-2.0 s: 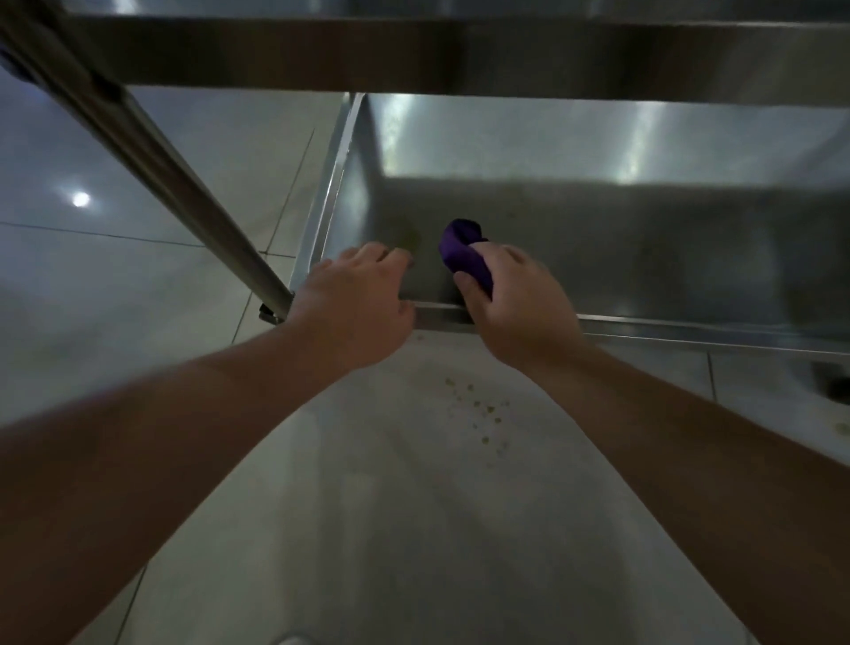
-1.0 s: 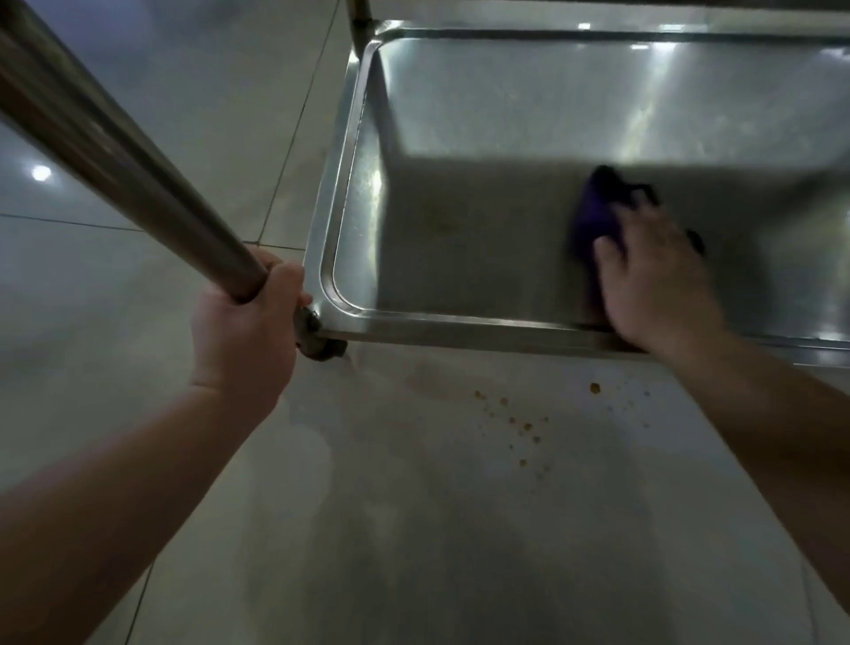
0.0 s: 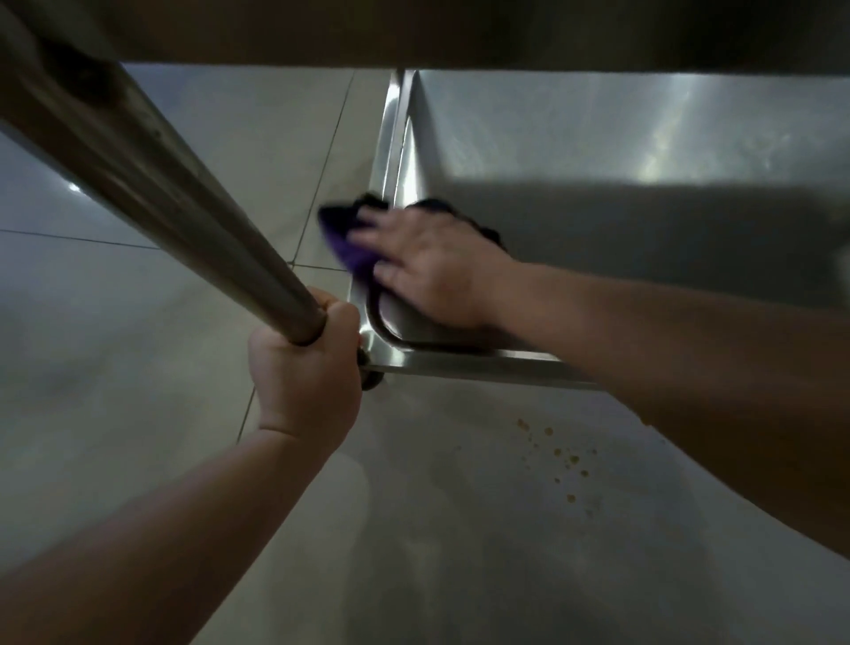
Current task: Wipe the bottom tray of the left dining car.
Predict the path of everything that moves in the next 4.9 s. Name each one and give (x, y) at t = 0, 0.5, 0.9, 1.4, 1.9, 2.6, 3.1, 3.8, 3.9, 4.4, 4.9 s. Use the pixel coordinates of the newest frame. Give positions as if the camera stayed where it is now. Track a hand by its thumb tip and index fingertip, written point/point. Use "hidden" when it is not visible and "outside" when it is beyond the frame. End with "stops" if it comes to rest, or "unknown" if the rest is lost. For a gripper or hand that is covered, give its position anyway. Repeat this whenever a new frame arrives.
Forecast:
purple cleaning cloth: (361, 234) (386, 160) (401, 320) (582, 338) (848, 358) outside outside outside outside outside outside
left hand: (343, 318)/(340, 334) (346, 319)/(335, 342) (346, 312)/(361, 328) (392, 386)/(338, 381) (721, 426)/(706, 370) outside outside outside outside outside (805, 351)/(776, 318)
right hand: (377, 266)/(355, 229) (368, 184)/(369, 155) (401, 360)/(383, 321) (584, 383)/(557, 336) outside/(802, 350) outside outside outside outside outside outside

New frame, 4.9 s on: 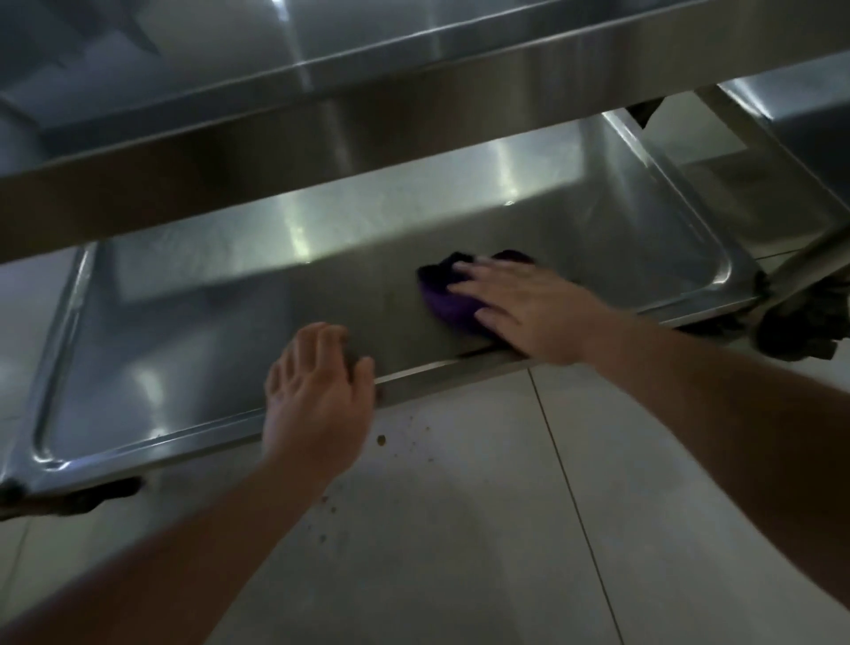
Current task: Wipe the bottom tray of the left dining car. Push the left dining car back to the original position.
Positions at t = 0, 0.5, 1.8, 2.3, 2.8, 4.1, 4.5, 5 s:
purple cleaning cloth: (456, 290) (324, 312) (344, 271) (403, 219) (135, 393) (451, 635) hidden hidden
left hand: (358, 364)/(342, 344) (248, 387)/(214, 359) (244, 383)/(214, 352) (102, 403)/(86, 373) (93, 404)/(84, 380) outside/(270, 644) unknown
right hand: (475, 309)/(453, 279) (325, 341)/(316, 306) (332, 287)/(349, 264) (383, 225)/(409, 212) (134, 418)/(132, 390) outside/(464, 641) unknown

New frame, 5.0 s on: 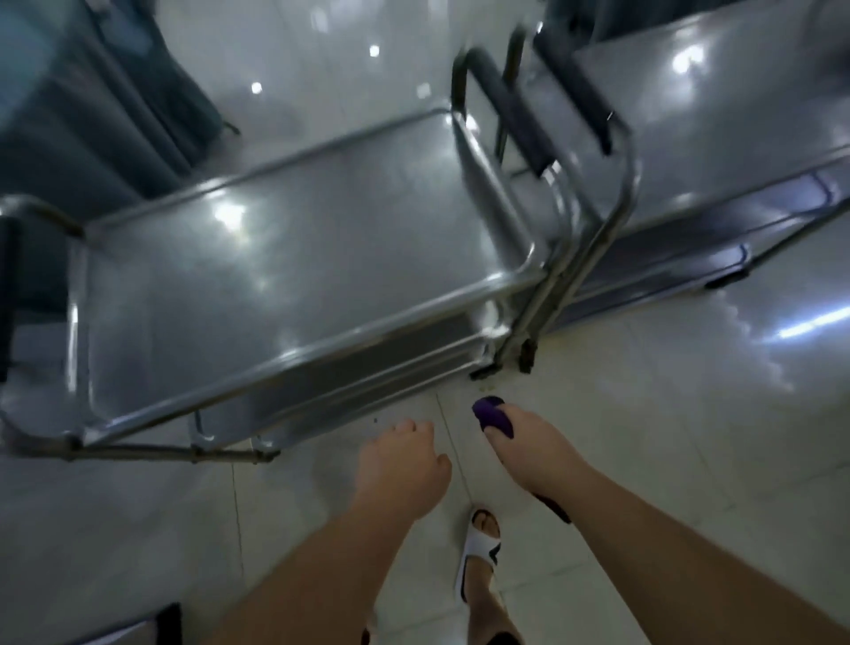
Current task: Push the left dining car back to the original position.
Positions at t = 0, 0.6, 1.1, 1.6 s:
purple cleaning cloth: (493, 416) (642, 221) (637, 74) (586, 93)
left hand: (440, 450)/(426, 432) (513, 258)/(495, 245) (514, 131)/(498, 122) (527, 128)/(503, 127)
right hand: (486, 423)/(490, 417) (632, 230)/(625, 215) (633, 87)/(628, 77) (608, 102)/(579, 92)

